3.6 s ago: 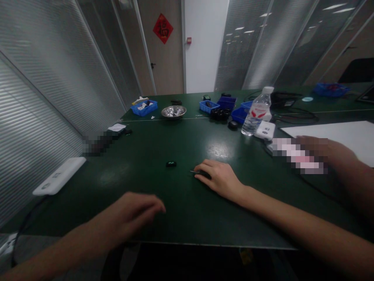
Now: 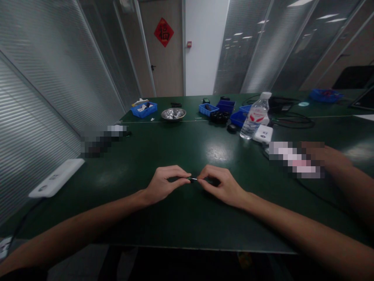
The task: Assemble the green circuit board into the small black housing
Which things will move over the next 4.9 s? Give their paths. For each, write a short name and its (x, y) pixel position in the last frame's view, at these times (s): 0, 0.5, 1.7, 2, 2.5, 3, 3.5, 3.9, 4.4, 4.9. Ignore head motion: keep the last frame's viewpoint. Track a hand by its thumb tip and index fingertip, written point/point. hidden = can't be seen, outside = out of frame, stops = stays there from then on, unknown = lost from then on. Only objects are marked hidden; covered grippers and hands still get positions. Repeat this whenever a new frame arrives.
small black housing: (185, 180) (187, 178) (190, 181) (190, 183) (190, 183) (190, 183) (189, 182) (170, 168) (125, 146) hidden
left hand: (189, 183)/(193, 177) (189, 181)/(192, 176) (192, 184)/(198, 175) (190, 177)/(197, 175) (182, 176)/(191, 169) (186, 176)/(192, 171) (193, 186)/(195, 176) (173, 170)/(175, 167) (127, 146)/(126, 145) (128, 146)/(127, 145)

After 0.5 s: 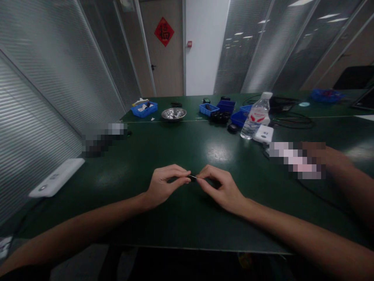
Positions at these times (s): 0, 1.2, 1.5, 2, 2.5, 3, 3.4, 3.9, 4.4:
small black housing: (187, 179) (190, 181) (190, 183) (190, 183) (190, 183) (190, 182) (171, 168) (125, 147) hidden
left hand: (189, 182)/(192, 177) (192, 184)/(198, 176) (190, 177)/(197, 175) (182, 176)/(191, 169) (186, 177)/(192, 171) (194, 187)/(195, 176) (173, 170)/(175, 168) (127, 146)/(126, 145) (128, 146)/(127, 145)

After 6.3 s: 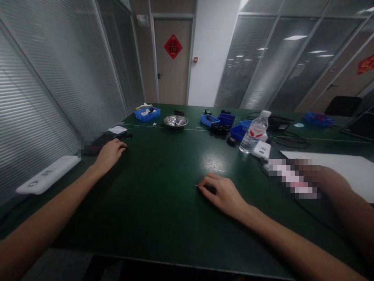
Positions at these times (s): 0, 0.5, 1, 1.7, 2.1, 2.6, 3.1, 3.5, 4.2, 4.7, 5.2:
small screwdriver: (206, 187) (206, 188) (206, 187) (202, 178) (202, 178) (201, 185) (202, 187) stops
small black housing: hidden hidden hidden (123, 148) (155, 162) (186, 185) (186, 186) (184, 185) (186, 188) (187, 188) (189, 188)
left hand: (125, 149)/(128, 148) (125, 148)/(128, 148) (124, 148)/(125, 148) (124, 148)/(125, 148) (154, 164)/(157, 164) (188, 192)/(189, 182) (189, 188)/(190, 186) (188, 189)/(189, 186) (189, 191)/(194, 187) (190, 191)/(196, 186) (191, 190)/(196, 185)
right hand: (203, 188)/(201, 190) (202, 188)/(201, 189) (202, 188)/(200, 189) (199, 179)/(197, 178) (199, 180)/(197, 179) (197, 186)/(196, 186) (198, 188)/(198, 188) (200, 188)/(200, 189) (199, 190)/(198, 190) stops

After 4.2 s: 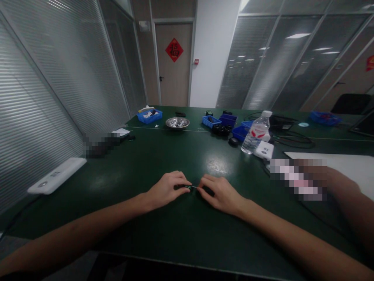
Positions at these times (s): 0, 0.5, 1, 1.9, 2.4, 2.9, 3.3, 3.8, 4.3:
small screwdriver: (204, 189) (203, 190) (204, 188) (203, 185) (206, 181) stops
small black housing: (187, 188) (189, 189) (190, 188) (190, 187) (189, 191) (186, 182) (136, 155) (118, 152) (119, 153)
green circuit board: (189, 187) (190, 187) (192, 186) (192, 182) (190, 179) hidden hidden hidden hidden
left hand: (190, 191)/(195, 188) (192, 192)/(197, 187) (192, 191)/(197, 186) (193, 195)/(198, 181) (189, 194)/(192, 189) (186, 186)/(189, 181) (135, 159)/(139, 155) (119, 155)/(121, 150) (118, 154)/(121, 152)
right hand: (200, 190)/(200, 191) (198, 191)/(198, 191) (198, 190)/(198, 191) (199, 186)/(196, 185) (204, 183)/(203, 181) (204, 179)/(205, 180) stops

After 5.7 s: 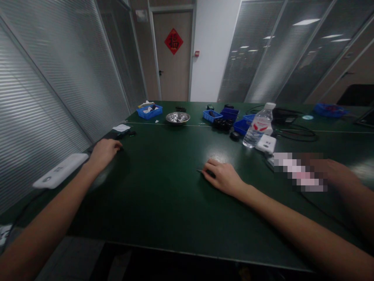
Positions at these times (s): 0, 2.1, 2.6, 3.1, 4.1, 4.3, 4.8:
small screwdriver: (207, 173) hidden (196, 264) (197, 185) stops
small black housing: hidden hidden (147, 153) (182, 183) stops
left hand: (120, 149)/(122, 148) (121, 151)/(122, 147) (147, 157)/(149, 154) (183, 187)/(188, 180) (180, 187)/(185, 185) (181, 188)/(183, 188) (182, 186)/(184, 184)
right hand: (204, 173)/(205, 173) (251, 237)/(238, 233) (185, 243)/(174, 234) (196, 187)/(196, 185) (196, 186)/(196, 185) (195, 187)/(195, 185) (195, 186)/(193, 183)

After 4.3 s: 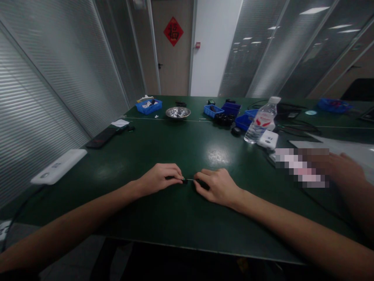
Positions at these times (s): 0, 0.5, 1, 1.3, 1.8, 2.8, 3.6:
small screwdriver: (199, 181) (198, 181) (195, 184) (194, 181) (198, 173) (201, 170) (201, 170)
small black housing: (183, 182) (185, 181) (185, 184) (184, 182) (181, 181) (180, 190) (180, 190)
left hand: (181, 184)/(184, 184) (182, 182)/(185, 180) (183, 186)/(187, 183) (184, 186)/(190, 179) (183, 185)/(187, 178) stops
right hand: (196, 183)/(196, 181) (196, 183)/(194, 179) (194, 188)/(192, 185) (193, 185)/(190, 180) (200, 175)/(196, 171) (201, 171)/(197, 168) (200, 171)/(198, 169)

